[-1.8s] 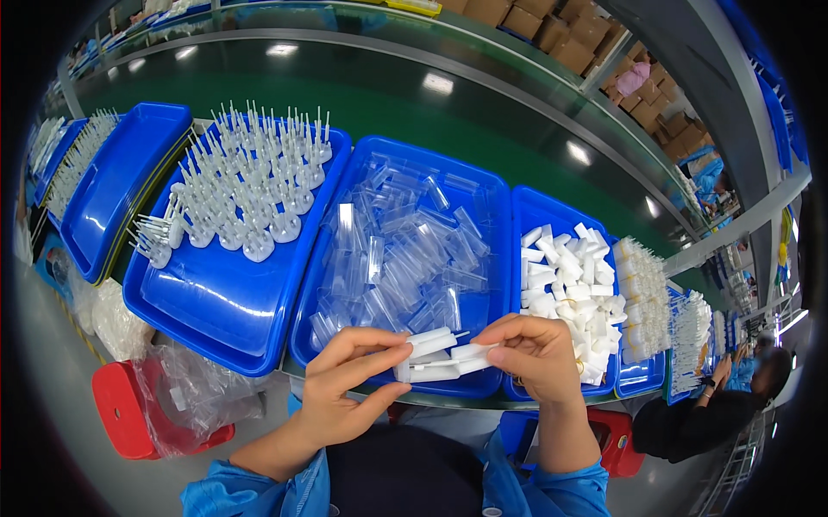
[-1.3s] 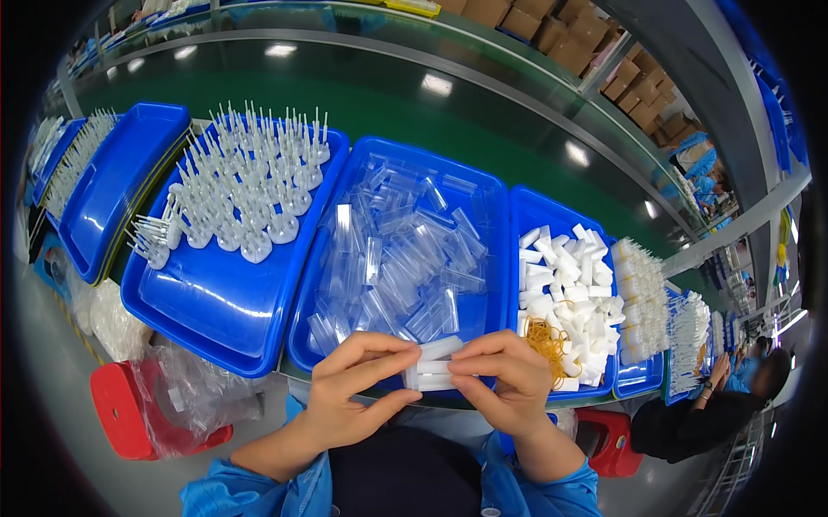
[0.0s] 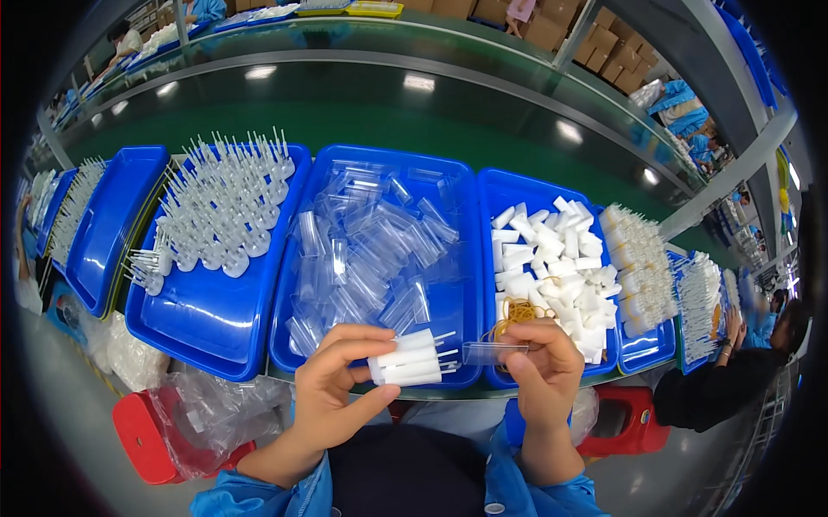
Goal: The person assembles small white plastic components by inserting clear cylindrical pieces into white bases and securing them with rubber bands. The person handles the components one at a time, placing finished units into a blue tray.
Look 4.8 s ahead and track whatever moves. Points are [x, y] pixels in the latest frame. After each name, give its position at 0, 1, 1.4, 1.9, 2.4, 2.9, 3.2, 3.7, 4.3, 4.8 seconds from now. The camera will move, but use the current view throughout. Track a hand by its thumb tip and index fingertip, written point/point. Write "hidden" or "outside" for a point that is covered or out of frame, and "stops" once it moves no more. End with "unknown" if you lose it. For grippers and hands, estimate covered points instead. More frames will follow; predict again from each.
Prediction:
white pronged plastic assembly: [408, 359] [410, 360] [409, 365] [408, 368] [419, 364] [422, 347] [314, 296] [351, 328] [396, 361] [403, 366]
clear plastic sleeve: [493, 353] [474, 362] [478, 369] [468, 366] [467, 347] [433, 342] hidden hidden hidden hidden
clear plastic sleeve: hidden hidden hidden hidden hidden hidden hidden [458, 342] [489, 345] [464, 364]
left hand: [396, 391]/[392, 347] [401, 390]/[401, 349] [400, 396]/[400, 352] [402, 399]/[407, 362] [413, 398]/[406, 353] [424, 374]/[404, 341] [315, 328]/[284, 287] [342, 361]/[331, 314] [384, 390]/[383, 349] [387, 394]/[391, 356]
right hand: [507, 359]/[512, 330] [481, 371]/[492, 348] [486, 379]/[494, 357] [479, 373]/[488, 352] [457, 362]/[485, 319] [398, 367]/[451, 318] [423, 350]/[416, 324] [453, 366]/[464, 351] [502, 349]/[507, 333] [473, 366]/[475, 345]

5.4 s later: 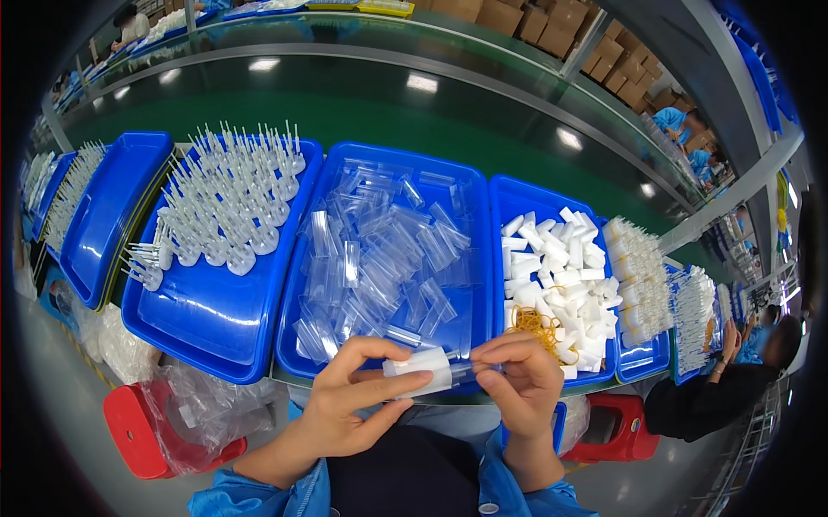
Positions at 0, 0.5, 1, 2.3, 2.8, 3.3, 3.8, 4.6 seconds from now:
white pronged plastic assembly: [419, 372] [432, 352] [348, 304] [410, 363] [411, 362] [413, 364] [413, 366] [427, 348]
clear plastic sleeve: [468, 370] [444, 339] hidden hidden hidden hidden hidden hidden
clear plastic sleeve: hidden hidden [402, 334] [478, 354] [475, 352] [473, 358] [461, 360] [439, 340]
left hand: [408, 403]/[428, 375] [422, 381]/[414, 353] [345, 342]/[319, 305] [400, 390]/[401, 353] [398, 393]/[396, 351] [407, 394]/[413, 357] [407, 393]/[423, 368] [429, 376]/[415, 346]
right hand: [477, 376]/[485, 356] [404, 376]/[472, 315] [417, 351]/[418, 327] [493, 362]/[497, 342] [494, 357]/[497, 339] [484, 363]/[488, 347] [478, 360]/[483, 346] [400, 374]/[458, 326]

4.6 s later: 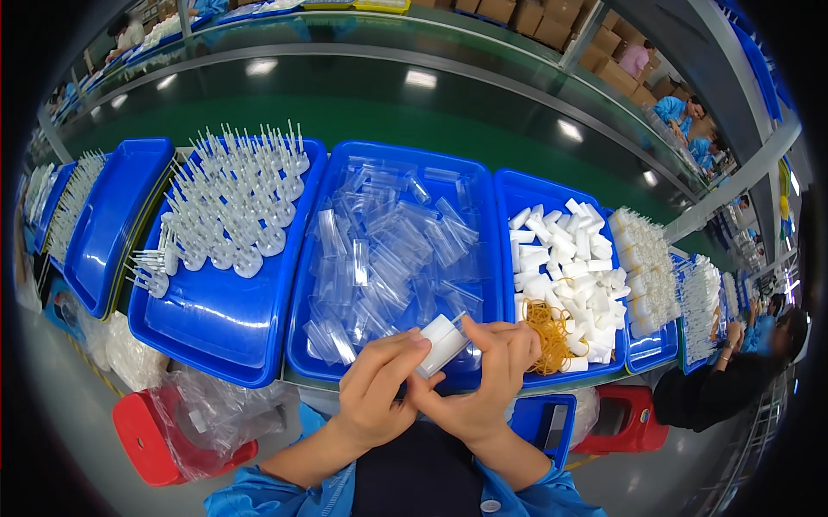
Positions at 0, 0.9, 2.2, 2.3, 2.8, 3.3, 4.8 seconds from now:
white pronged plastic assembly: [439, 345] [413, 350] [424, 361] [426, 361] [439, 347] [423, 331] [415, 352]
clear plastic sleeve: hidden [489, 335] [479, 358] [478, 355] [480, 325] [438, 320] hidden
left hand: [441, 373]/[427, 343] [402, 376]/[401, 337] [416, 392]/[432, 364] [416, 394]/[433, 368] [435, 375]/[427, 342] [416, 359]/[403, 324] [406, 382]/[401, 346]
right hand: [413, 372]/[469, 321] [483, 348]/[488, 325] [483, 359]/[492, 340] [481, 360]/[490, 340] [412, 378]/[501, 304] [426, 359]/[471, 302] [489, 355]/[495, 333]

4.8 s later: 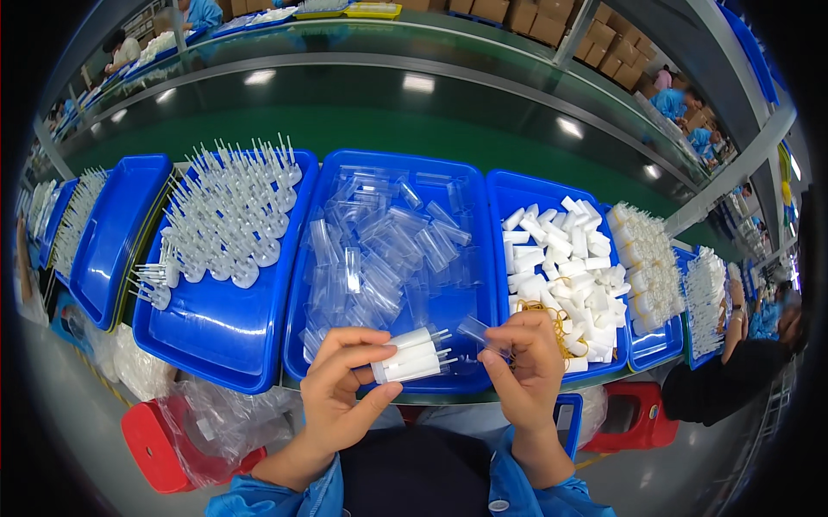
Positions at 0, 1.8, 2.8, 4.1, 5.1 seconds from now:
white pronged plastic assembly: [408, 357] [413, 359] [413, 359] [438, 360] [450, 350]
clear plastic sleeve: [484, 335] [468, 358] [469, 355] hidden hidden
left hand: [400, 387]/[394, 351] [407, 388]/[415, 360] [408, 386]/[424, 366] [434, 399]/[435, 319] [423, 334]/[464, 322]
right hand: [484, 358]/[489, 336] [476, 360]/[485, 346] [474, 358]/[479, 339] [444, 396]/[467, 326] [452, 385]/[491, 319]

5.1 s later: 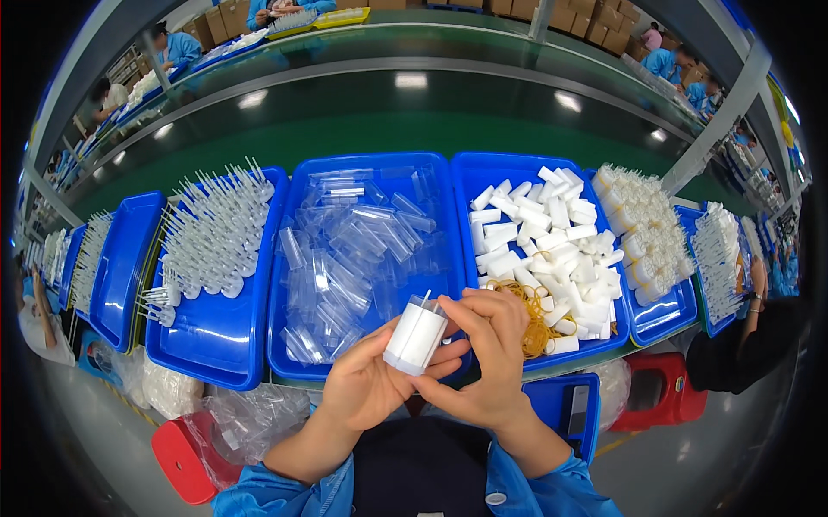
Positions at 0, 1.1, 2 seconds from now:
white pronged plastic assembly: [415, 337] [374, 355] [375, 354]
yellow rubber band: hidden [492, 313] [539, 268]
left hand: [388, 324]/[435, 309] [359, 360]/[383, 310] [364, 367]/[377, 316]
right hand: [421, 372]/[445, 302] [502, 312]/[511, 304] [572, 271]/[561, 245]

